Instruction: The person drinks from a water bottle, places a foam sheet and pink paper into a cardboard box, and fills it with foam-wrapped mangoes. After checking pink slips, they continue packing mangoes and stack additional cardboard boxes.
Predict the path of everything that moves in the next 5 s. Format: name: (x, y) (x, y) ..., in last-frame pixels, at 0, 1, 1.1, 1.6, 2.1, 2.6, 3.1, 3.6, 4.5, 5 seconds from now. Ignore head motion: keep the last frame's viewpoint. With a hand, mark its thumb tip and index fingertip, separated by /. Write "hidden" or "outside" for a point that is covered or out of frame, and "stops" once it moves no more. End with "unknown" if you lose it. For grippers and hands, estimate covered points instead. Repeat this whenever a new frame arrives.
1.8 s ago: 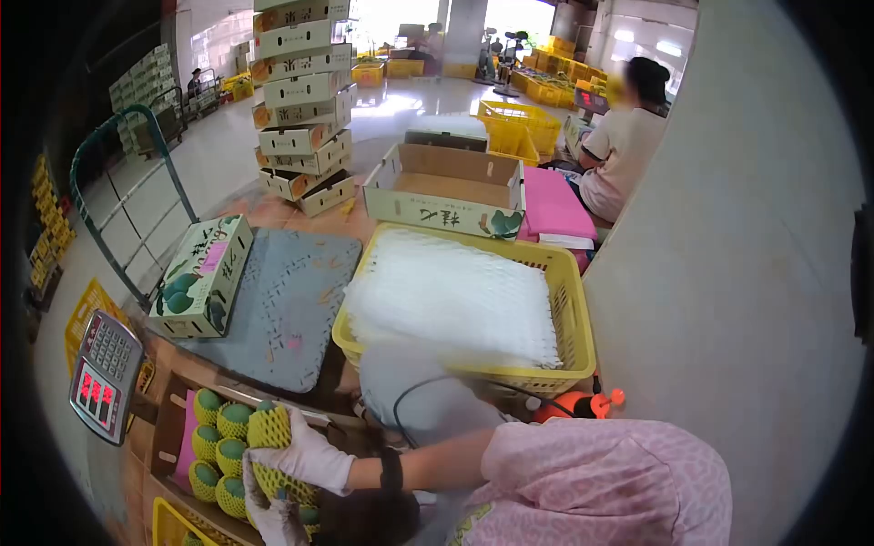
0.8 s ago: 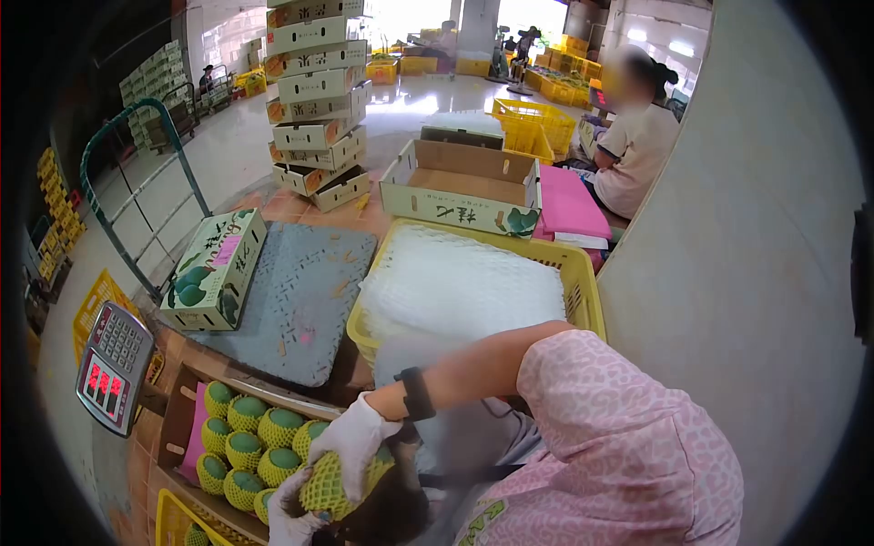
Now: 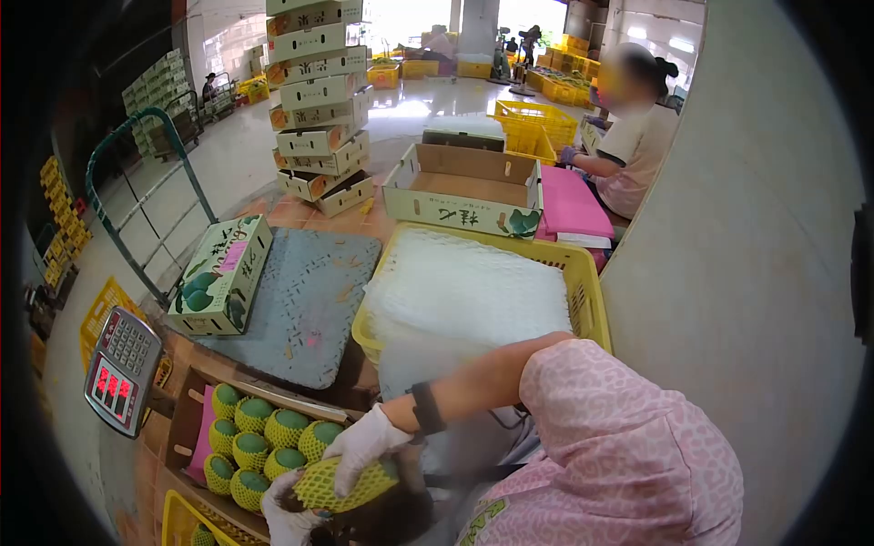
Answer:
green mango in yellow foam net: (344, 483) (361, 424) (369, 399) (380, 354) (394, 344) (212, 377) (202, 408) (209, 407) (204, 401) (204, 401)
left hand: (322, 509)/(294, 471) (341, 489)/(316, 471) (337, 488)/(313, 472) (165, 527)/(167, 532) (199, 531)/(206, 545) (244, 474)/(223, 469) (246, 477)/(229, 475) (245, 481)/(227, 478) unknown
right hand: (346, 495)/(329, 486) (364, 410)/(352, 428) (383, 378)/(365, 401) (380, 325)/(361, 359) (393, 322)/(374, 352) (214, 390)/(192, 361) (211, 414)/(193, 405) (216, 410)/(201, 407) (340, 344)/(333, 335) (327, 381)/(319, 374)

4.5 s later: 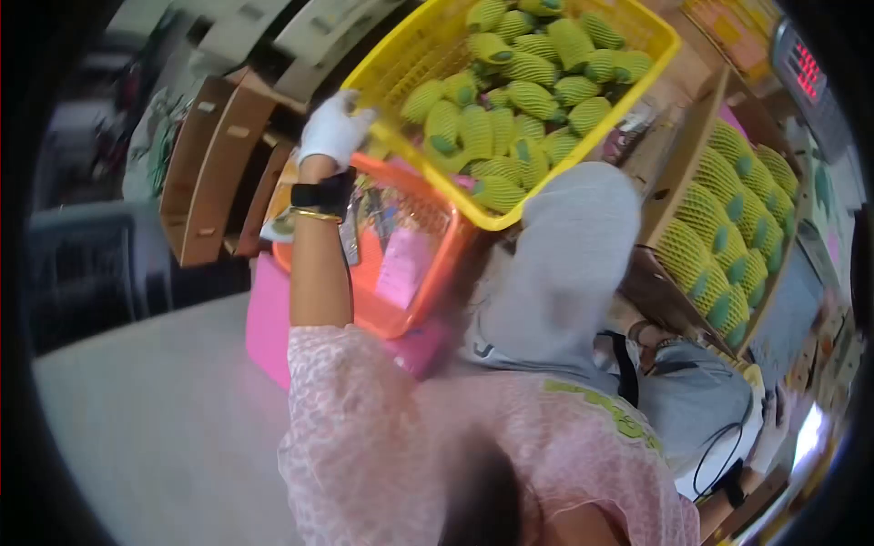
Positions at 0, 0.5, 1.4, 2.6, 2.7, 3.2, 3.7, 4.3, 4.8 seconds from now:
green mango in yellow foam net: hidden hidden (438, 100) (755, 278) stops
green mango in yellow foam net: hidden hidden hidden (463, 125) (480, 121) (731, 229) (733, 198) stops
green mango in yellow foam net: (489, 48) (489, 48) (489, 48) (489, 48) (489, 48) (489, 48) (482, 49) (552, 38) (741, 149)
left hand: (374, 110)/(359, 99) (381, 134)/(368, 126) (438, 83)/(442, 92) (484, 121)/(463, 122) (488, 96)/(483, 102) (761, 221)/(744, 173) (492, 43)/(467, 53) (550, 40)/(540, 38) (764, 112)/(753, 80)
right hand: (776, 394)/(779, 382) (772, 378)/(776, 366) (765, 401)/(768, 392) (769, 295)/(789, 285) (770, 302)/(791, 290) (779, 347)/(794, 341) (764, 368)/(780, 364) (766, 368)/(784, 362) (743, 421)/(764, 420)

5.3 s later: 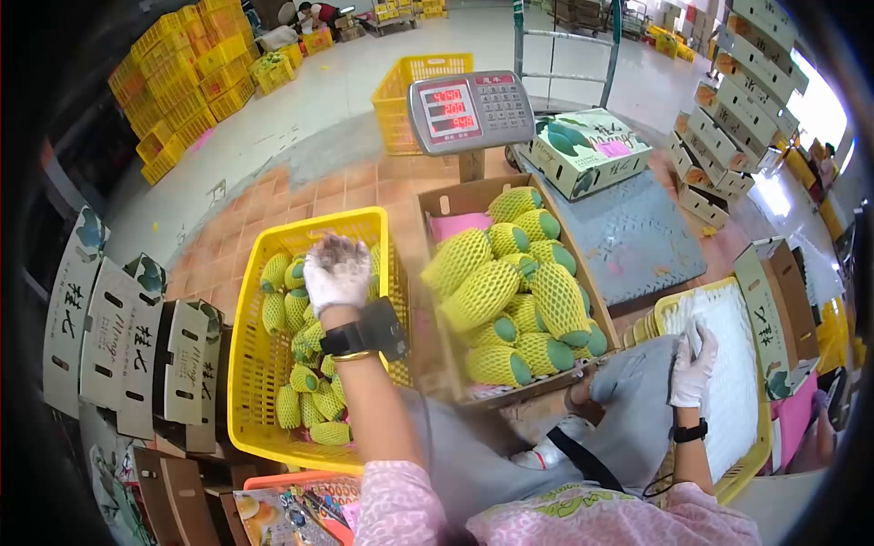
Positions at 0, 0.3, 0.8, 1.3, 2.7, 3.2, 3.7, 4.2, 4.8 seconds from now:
green mango in yellow foam net: (482, 293) (482, 293) (482, 293) (482, 293) (265, 289) hidden hidden hidden hidden
green mango in yellow foam net: (349, 350) (349, 350) (349, 350) (349, 350) (349, 350) (349, 350) (359, 361) (342, 343) (528, 333)
left hand: (319, 240)/(323, 238) (320, 239)/(322, 238) (311, 243)/(314, 241) (328, 231)/(329, 222) (291, 304)/(265, 290) (333, 354)/(329, 368) (333, 356)/(336, 362) (318, 346)/(314, 321) (455, 236)/(424, 215)
right hand: (684, 340)/(701, 326) (683, 341)/(698, 326) (682, 341)/(696, 326) (679, 341)/(691, 322) (659, 326)/(664, 297) (650, 336)/(655, 320) (649, 333)/(651, 319) (629, 336)/(637, 325) (660, 347)/(664, 331)

